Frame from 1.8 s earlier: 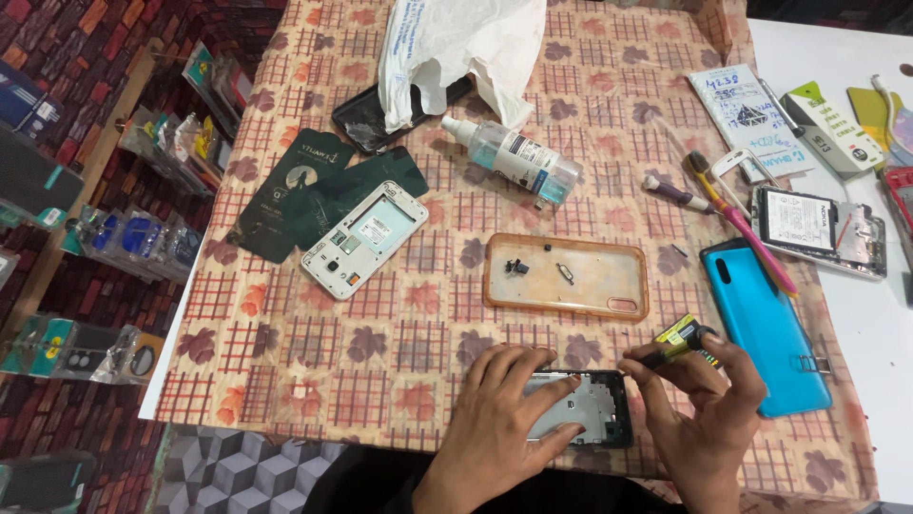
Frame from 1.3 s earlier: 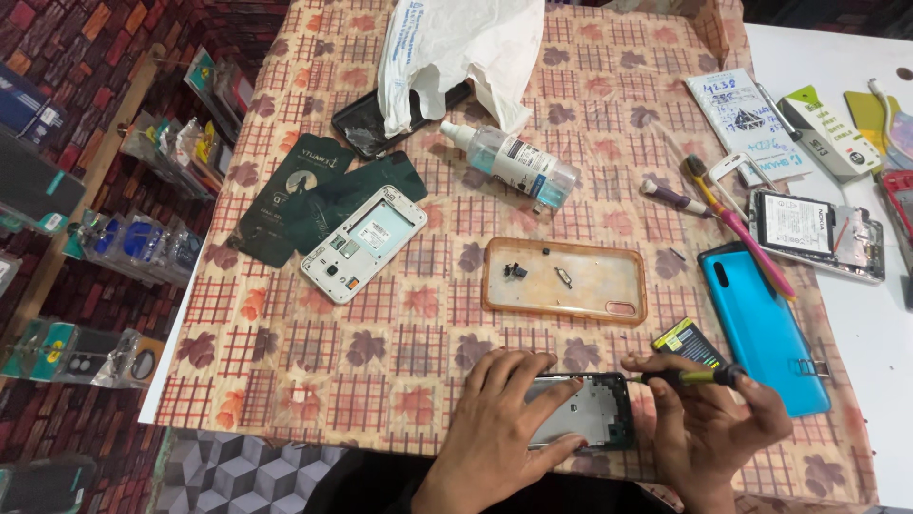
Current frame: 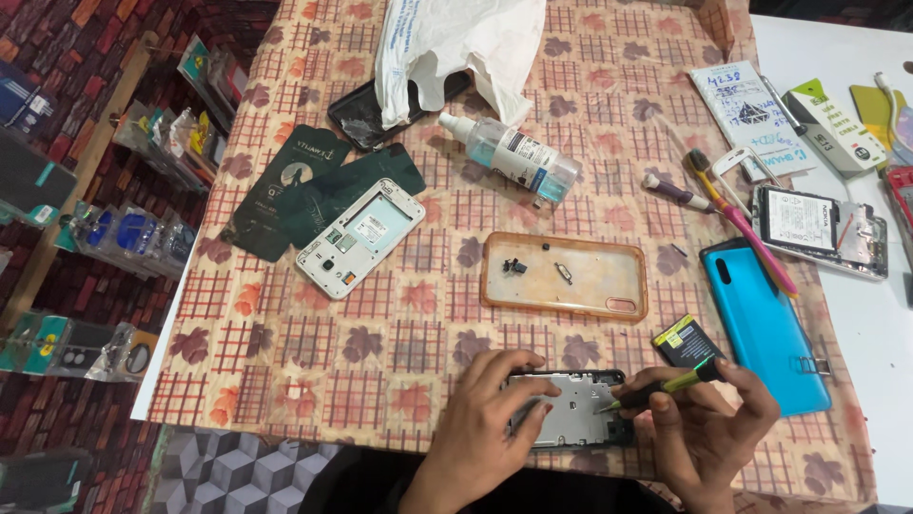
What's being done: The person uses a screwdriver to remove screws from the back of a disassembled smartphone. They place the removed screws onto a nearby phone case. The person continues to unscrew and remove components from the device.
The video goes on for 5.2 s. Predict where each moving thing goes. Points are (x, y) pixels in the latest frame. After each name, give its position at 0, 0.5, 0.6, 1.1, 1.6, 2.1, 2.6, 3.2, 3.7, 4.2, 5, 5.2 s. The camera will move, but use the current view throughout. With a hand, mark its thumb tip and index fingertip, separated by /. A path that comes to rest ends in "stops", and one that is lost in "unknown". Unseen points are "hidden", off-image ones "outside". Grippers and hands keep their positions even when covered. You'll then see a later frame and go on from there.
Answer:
green and black precision screwdriver: (663, 387) (704, 367) (677, 351) (592, 239) (588, 258) (579, 260) (588, 253) (599, 249) (606, 251) stops
left hand: (544, 409)/(547, 392) (553, 416)/(551, 398) (552, 414)/(550, 396) (560, 406)/(560, 390) (555, 409)/(554, 394) (556, 410)/(554, 395) (557, 411)/(555, 398) (514, 308)/(518, 297) (529, 303)/(527, 292) stops
right hand: (655, 392)/(713, 360) (670, 365)/(764, 354) (654, 357)/(742, 333) (585, 256)/(629, 196) (577, 277)/(626, 227) (572, 277)/(620, 241) (585, 268)/(634, 225) (597, 260)/(655, 213) (600, 264)/(664, 216) stops

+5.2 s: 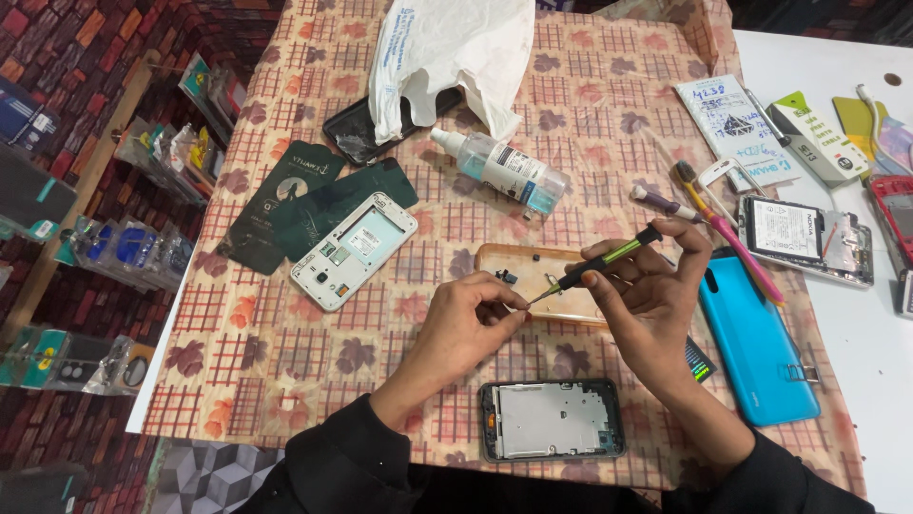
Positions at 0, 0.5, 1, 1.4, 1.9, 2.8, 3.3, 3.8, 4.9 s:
green and black precision screwdriver: (596, 264) (643, 306) (677, 378) (668, 379) (661, 380) (653, 375) (656, 373) (675, 392) (656, 398)
left hand: (522, 317)/(522, 306) (525, 357)/(522, 343) (555, 446)/(551, 399) (550, 449)/(546, 398) (551, 451)/(547, 399) (554, 450)/(550, 399) stops
right hand: (592, 276)/(650, 230) (633, 326)/(697, 267) (670, 386)/(741, 349) (659, 391)/(728, 356) (651, 392)/(715, 358) (627, 383)/(691, 348) (639, 386)/(699, 340) (658, 403)/(729, 356) (624, 412)/(689, 367)

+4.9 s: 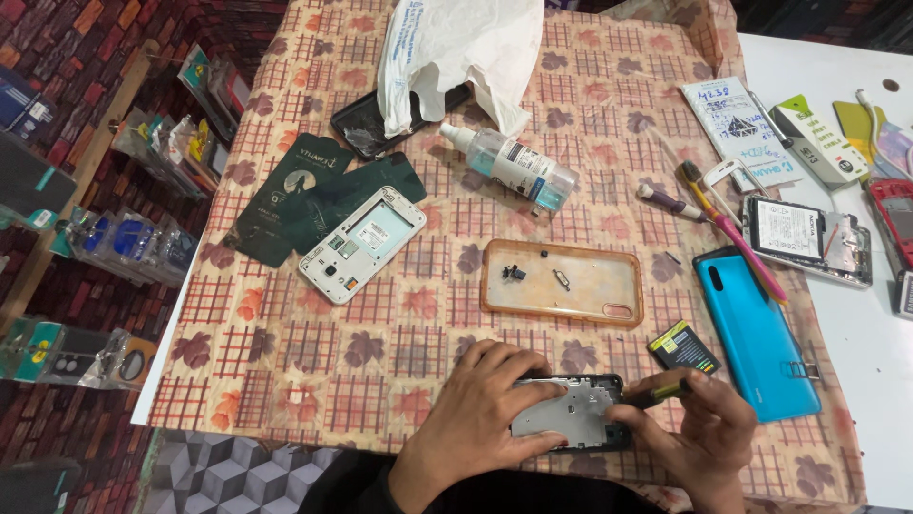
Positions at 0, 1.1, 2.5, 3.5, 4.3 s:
green and black precision screwdriver: (656, 395) (684, 388) (655, 370) (636, 384) (635, 387)
left hand: (561, 444)/(554, 392) (565, 441)/(557, 391) (536, 394)/(530, 378) (544, 410)/(535, 401) (546, 415)/(535, 403)
right hand: (624, 409)/(690, 365) (674, 402)/(747, 368) (643, 381)/(728, 358) (622, 391)/(710, 368) (621, 390)/(707, 369)

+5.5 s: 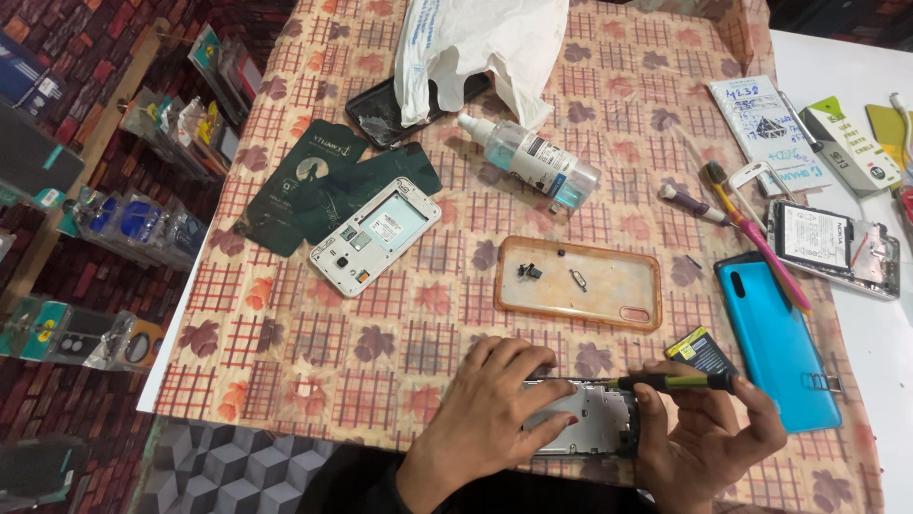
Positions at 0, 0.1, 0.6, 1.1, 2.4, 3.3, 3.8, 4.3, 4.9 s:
green and black precision screwdriver: (663, 383) (663, 383) (665, 384) (665, 384) (632, 375) (646, 365) (647, 364) (647, 372) (643, 364)
right hand: (643, 381)/(731, 374) (646, 382)/(733, 375) (647, 384)/(733, 378) (646, 385)/(733, 379) (623, 396)/(665, 360) (609, 374)/(690, 345) (625, 384)/(691, 357) (615, 377)/(687, 354) (619, 370)/(687, 342)

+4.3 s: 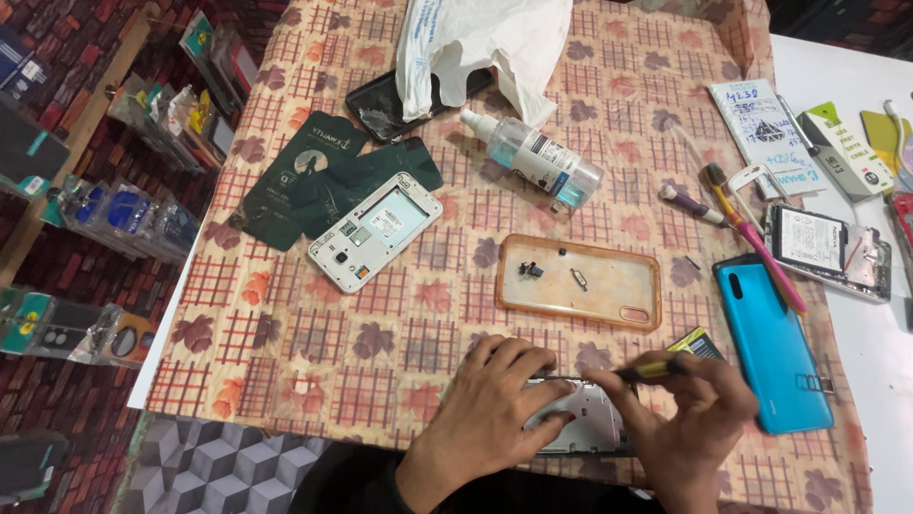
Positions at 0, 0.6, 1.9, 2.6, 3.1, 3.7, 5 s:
green and black precision screwdriver: (642, 371) (638, 363) (691, 241) (679, 244) (641, 263) (707, 428) (690, 424)
left hand: (567, 422)/(562, 390) (569, 422)/(566, 389) (569, 428)/(570, 392) (566, 435)/(569, 399) (547, 391)/(537, 368) (567, 490)/(582, 444) (566, 472)/(578, 437)
right hand: (610, 376)/(683, 354) (614, 369)/(682, 342) (660, 263)/(717, 232) (656, 265)/(733, 230) (630, 285)/(697, 233) (694, 434)/(788, 404) (675, 434)/(766, 403)

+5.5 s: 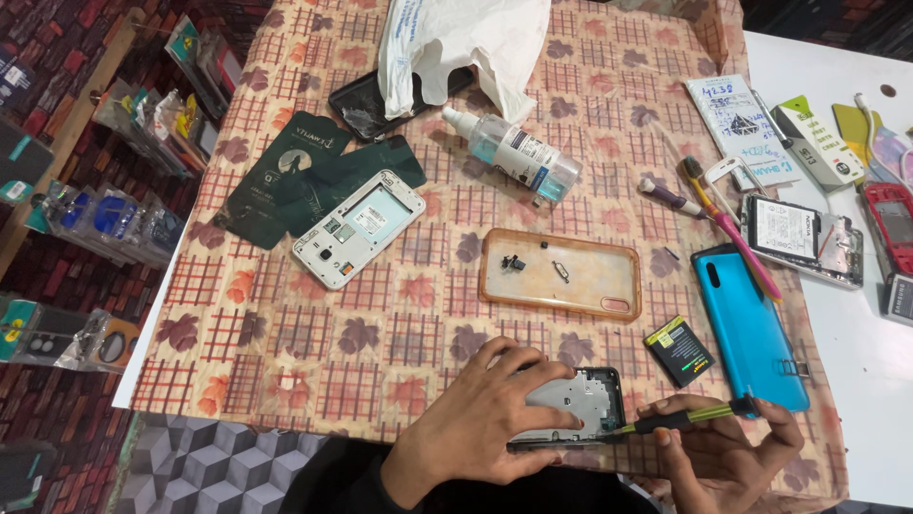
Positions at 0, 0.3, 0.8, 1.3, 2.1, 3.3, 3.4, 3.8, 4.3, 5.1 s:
green and black precision screwdriver: (676, 418) (682, 429) (645, 464) (656, 454) (673, 447) (648, 460) (648, 464) (654, 462) (672, 456) (689, 438)
left hand: (557, 465)/(568, 430) (557, 464)/(568, 429) (554, 461)/(568, 430) (557, 457)/(569, 428) (572, 459)/(570, 431) (574, 462)/(571, 432) (573, 462)/(573, 432) (571, 462)/(570, 433) (572, 462)/(571, 433) (548, 411)/(550, 367)
right hand: (666, 425)/(751, 397) (665, 437)/(742, 415) (691, 461)/(638, 440) (700, 452)/(636, 422) (710, 442)/(671, 405) (677, 466)/(631, 441) (672, 464)/(630, 448) (670, 461)/(638, 431) (684, 456)/(674, 422) (701, 452)/(700, 399)

